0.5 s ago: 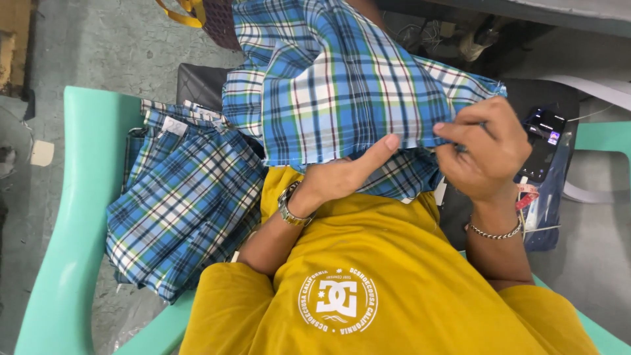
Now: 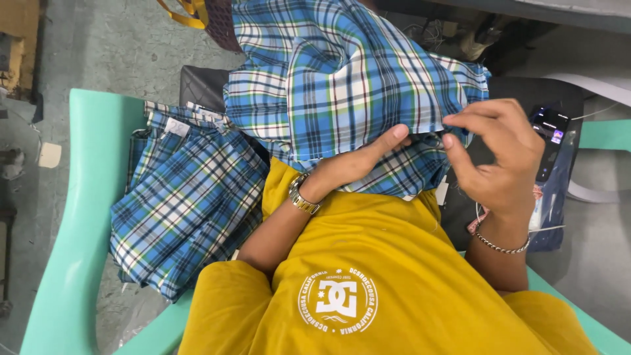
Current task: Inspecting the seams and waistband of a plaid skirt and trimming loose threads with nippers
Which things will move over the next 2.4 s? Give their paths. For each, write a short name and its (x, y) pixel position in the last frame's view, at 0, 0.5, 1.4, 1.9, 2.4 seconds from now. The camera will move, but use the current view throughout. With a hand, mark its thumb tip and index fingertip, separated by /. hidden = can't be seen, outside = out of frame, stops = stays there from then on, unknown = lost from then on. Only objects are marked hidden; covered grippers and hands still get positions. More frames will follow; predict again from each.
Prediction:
left hand: (399, 132)/(410, 136) (379, 142)/(410, 138) (381, 158)/(412, 151) (376, 156)/(408, 155) (379, 161)/(414, 157)
right hand: (445, 128)/(449, 120) (429, 126)/(432, 127) (426, 134)/(432, 136) (420, 136)/(425, 145) (472, 127)/(467, 131)

